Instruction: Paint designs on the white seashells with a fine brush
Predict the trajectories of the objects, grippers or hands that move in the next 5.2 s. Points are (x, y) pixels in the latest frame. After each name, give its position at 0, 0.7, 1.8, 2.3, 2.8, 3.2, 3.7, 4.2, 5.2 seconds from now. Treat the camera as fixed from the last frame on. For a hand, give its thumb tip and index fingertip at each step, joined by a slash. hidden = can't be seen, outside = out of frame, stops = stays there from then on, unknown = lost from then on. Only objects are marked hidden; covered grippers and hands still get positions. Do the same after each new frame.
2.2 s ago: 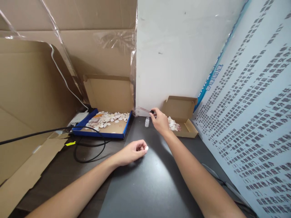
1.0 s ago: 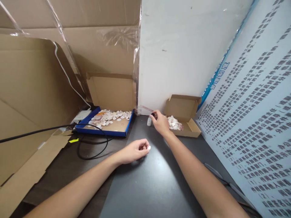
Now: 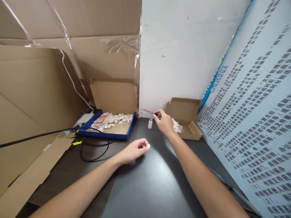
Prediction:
fine brush with black cap handle: (156, 114) (156, 115) (157, 114) (156, 114) (156, 114) (156, 115) (159, 115) (160, 114) (154, 135)
right hand: (154, 115)/(156, 114) (153, 115)/(156, 114) (155, 114)/(159, 114) (154, 114)/(157, 114) (154, 114)/(157, 114) (154, 115)/(157, 115) (156, 113)/(159, 115) (157, 112)/(160, 114) (153, 136)/(158, 137)

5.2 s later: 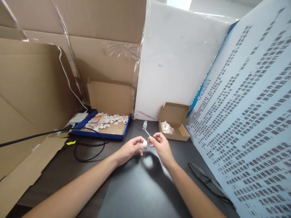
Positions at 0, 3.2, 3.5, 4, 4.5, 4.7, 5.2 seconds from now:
small white seashell: (145, 144) (146, 148) (144, 145) (147, 145) (144, 143) (142, 142) (141, 138)
fine brush with black cap handle: (150, 136) (145, 141) (143, 139) (146, 140) (150, 140) (151, 140) (151, 142)
left hand: (147, 144)/(146, 145) (149, 151)/(145, 151) (148, 147)/(144, 148) (149, 148)/(146, 148) (147, 144)/(144, 146) (145, 142)/(142, 145) (144, 139)/(141, 142)

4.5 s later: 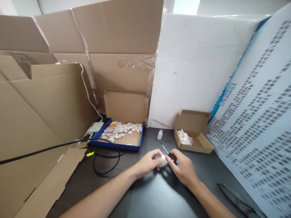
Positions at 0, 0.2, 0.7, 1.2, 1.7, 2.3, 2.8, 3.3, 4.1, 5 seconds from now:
small white seashell: (163, 157) (161, 155) (159, 152) (159, 152) (159, 152) stops
fine brush with black cap handle: (168, 153) (170, 153) (170, 156) (171, 156) (172, 156) (172, 155) (170, 158) (173, 157) stops
left hand: (167, 160)/(163, 161) (165, 156)/(160, 159) (163, 153)/(158, 155) (163, 152)/(158, 154) (163, 153)/(158, 154) (163, 153)/(158, 154) (163, 155)/(159, 155) (164, 155)/(159, 156) (164, 156)/(160, 156) (163, 154)/(160, 156)
right hand: (166, 157)/(170, 159) (169, 157)/(171, 160) (171, 157)/(174, 164) (170, 157)/(175, 164) (171, 157)/(176, 164) (171, 157)/(177, 164) stops

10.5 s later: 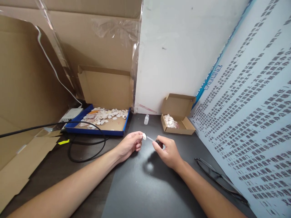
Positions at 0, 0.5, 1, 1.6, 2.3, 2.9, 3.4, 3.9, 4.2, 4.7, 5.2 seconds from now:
small white seashell: (144, 136) (145, 136) (145, 136) (143, 136) (140, 141) (141, 141) (141, 139) (143, 138) stops

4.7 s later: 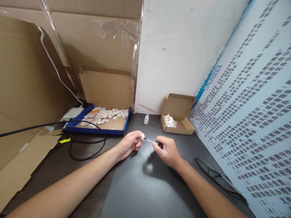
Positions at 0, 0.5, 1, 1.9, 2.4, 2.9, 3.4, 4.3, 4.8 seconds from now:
left hand: (143, 134)/(142, 139) (144, 134)/(143, 137) (142, 135)/(141, 138) (142, 138)/(140, 139) (142, 139)/(141, 140) (143, 140)/(142, 140) (143, 140)/(142, 140) (142, 138)/(142, 139) (143, 137)/(141, 139)

